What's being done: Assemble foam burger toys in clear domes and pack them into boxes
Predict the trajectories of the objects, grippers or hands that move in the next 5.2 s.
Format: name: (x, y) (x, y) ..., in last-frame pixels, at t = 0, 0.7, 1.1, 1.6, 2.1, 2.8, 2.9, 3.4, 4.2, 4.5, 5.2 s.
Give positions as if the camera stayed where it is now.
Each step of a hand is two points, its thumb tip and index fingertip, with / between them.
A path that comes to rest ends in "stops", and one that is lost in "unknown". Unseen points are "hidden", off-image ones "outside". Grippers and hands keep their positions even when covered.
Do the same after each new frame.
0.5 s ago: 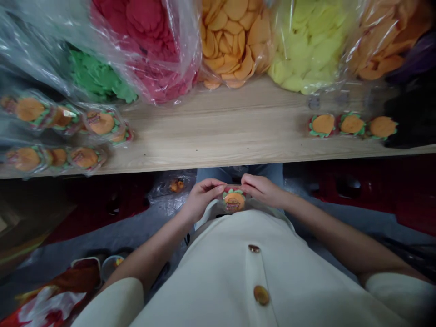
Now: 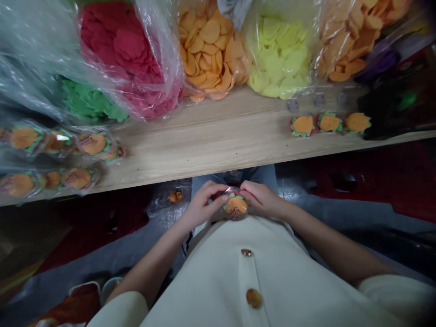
foam burger toy in clear dome: (235, 205) (231, 212) (232, 213) (237, 204) (237, 206) (240, 162) (247, 153) (273, 145) (254, 132) (259, 130) (205, 143)
left hand: (228, 201)/(233, 192) (220, 202)/(226, 201) (228, 209)/(229, 200) (229, 192)/(232, 190) (230, 201)/(229, 199) (227, 164)/(227, 160) (231, 156)/(229, 152) (258, 146)/(253, 145) (241, 138)/(234, 132) (244, 135)/(239, 128) (207, 143)/(204, 132)
right hand: (242, 193)/(243, 198) (244, 206)/(246, 209) (237, 210)/(243, 209) (245, 197)/(251, 199) (248, 199)/(251, 199) (266, 155)/(260, 171) (271, 153)/(262, 167) (281, 156)/(279, 163) (425, 115)/(422, 123) (408, 132)/(400, 138) (229, 157)/(238, 131)

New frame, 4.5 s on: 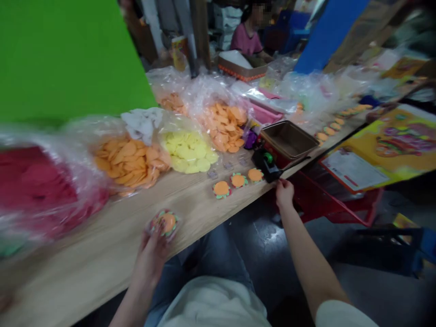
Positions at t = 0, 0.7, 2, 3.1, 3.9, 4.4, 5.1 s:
foam burger toy in clear dome: (165, 224) (147, 236) outside outside outside outside outside
clear plastic dome lid: (213, 174) (213, 174) hidden hidden hidden hidden (203, 175)
left hand: (164, 224)/(162, 216) (95, 271)/(105, 249) outside outside outside outside (208, 201)/(208, 202)
right hand: (281, 178)/(282, 181) (141, 262)/(152, 228) outside/(128, 323) (125, 326)/(130, 320) (145, 312)/(147, 309) (187, 232)/(186, 233) (202, 167)/(205, 166)

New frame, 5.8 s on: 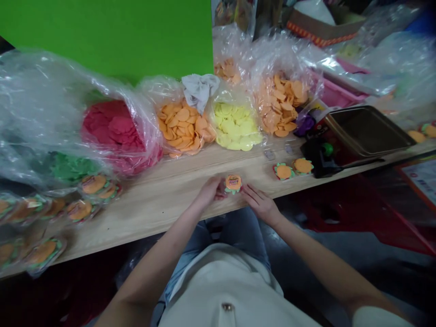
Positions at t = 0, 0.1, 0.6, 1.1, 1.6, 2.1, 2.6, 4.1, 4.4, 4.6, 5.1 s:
foam burger toy in clear dome: (233, 184) (233, 184) (244, 182) (244, 182) (243, 182) (228, 201) (207, 244) (201, 277) (200, 273) (194, 249) (196, 222)
clear plastic dome lid: (233, 182) (233, 181) (233, 174) (239, 170) (242, 180) (229, 199) hidden hidden hidden hidden hidden
left hand: (223, 178)/(225, 183) (226, 179)/(225, 182) (228, 176)/(225, 171) (236, 157)/(244, 163) (246, 182)/(242, 170) (220, 192)/(221, 188) (201, 234)/(205, 228) (203, 254)/(206, 259) (199, 253)/(204, 253) (201, 244)/(198, 232) (201, 218)/(193, 210)
right hand: (250, 204)/(241, 198) (249, 199)/(242, 192) (249, 204)/(248, 197) (249, 191)/(254, 191) (266, 180)/(265, 182) (237, 191)/(239, 197) (222, 234)/(227, 239) (217, 258)/(220, 262) (214, 250)/(219, 255) (207, 227)/(212, 233) (218, 217)/(217, 224)

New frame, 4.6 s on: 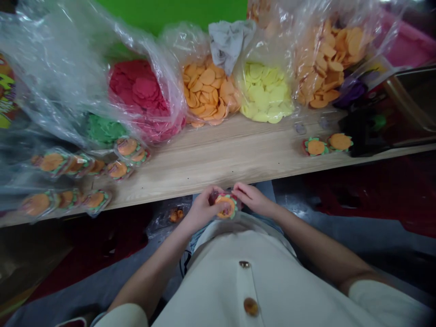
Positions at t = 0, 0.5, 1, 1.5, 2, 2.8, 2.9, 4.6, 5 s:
foam burger toy in clear dome: (225, 206) (227, 183) (236, 177) (228, 169) (243, 223) (251, 189) (257, 184) (261, 150) (263, 151)
left hand: (228, 205)/(224, 195) (229, 181)/(220, 175) (241, 173)/(229, 165) (234, 166)/(225, 159) (242, 216)/(246, 212) (249, 179)/(250, 177) (265, 184)/(263, 170) (272, 145)/(267, 142) (270, 147)/(264, 140)
right hand: (233, 192)/(236, 198) (245, 183)/(242, 190) (251, 163)/(249, 172) (246, 172)/(242, 178) (251, 217)/(254, 221) (269, 188)/(266, 197) (278, 178)/(276, 189) unknown

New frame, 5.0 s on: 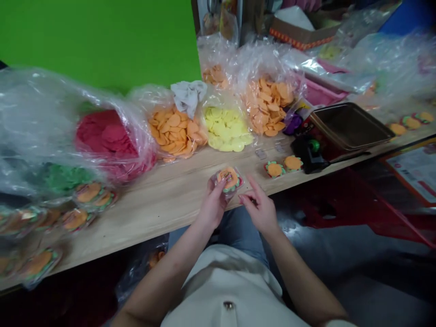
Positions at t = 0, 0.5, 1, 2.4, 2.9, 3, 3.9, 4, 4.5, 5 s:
foam burger toy in clear dome: (228, 180) (220, 184) (209, 177) (138, 190) stops
foam burger toy in clear dome: (275, 170) (275, 170) (275, 170) (275, 170) (238, 182) (236, 184) (238, 186) (240, 183) (234, 191) (219, 264)
clear plastic dome lid: (260, 153) (260, 153) (260, 153) (262, 149) (242, 158) (242, 161) (238, 184) (239, 181) (234, 190) hidden
left hand: (226, 180)/(223, 173) (211, 188)/(208, 178) (202, 182)/(197, 172) (225, 193)/(225, 194) (227, 178)/(228, 181) (226, 181)/(226, 184) (233, 183)/(232, 181) (233, 184)/(232, 181) (223, 191)/(225, 186) (202, 261)/(207, 249)
right hand: (243, 198)/(244, 180) (227, 202)/(235, 178) (232, 200)/(230, 199) (271, 142)/(267, 140) (250, 153)/(246, 151) (250, 156)/(247, 153) (254, 189)/(249, 180) (254, 177)/(250, 176) (245, 183)/(246, 186) (225, 250)/(222, 246)

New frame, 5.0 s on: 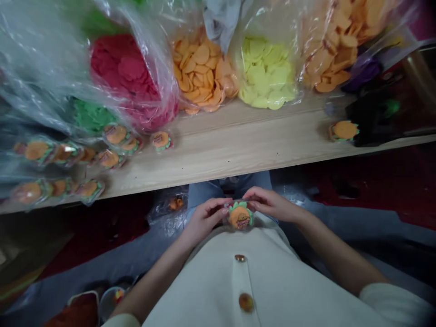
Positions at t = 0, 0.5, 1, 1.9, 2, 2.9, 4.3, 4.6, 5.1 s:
foam burger toy in clear dome: (240, 216) (239, 223) (239, 225) (231, 229) (232, 229) (219, 213) (233, 215) (224, 215) (217, 210)
left hand: (228, 211)/(232, 203) (227, 212)/(230, 210) (226, 215)/(231, 214) (233, 217)/(237, 214) (233, 217)/(237, 215) (221, 215)/(222, 201) (231, 204)/(233, 205) (222, 204)/(226, 203) (211, 199)/(212, 200)
right hand: (250, 206)/(245, 203) (250, 211)/(250, 215) (251, 215)/(255, 220) (241, 221)/(242, 222) (240, 220)/(242, 223) (226, 203)/(232, 207) (240, 206)/(244, 210) (235, 212)/(235, 214) (233, 209)/(233, 209)

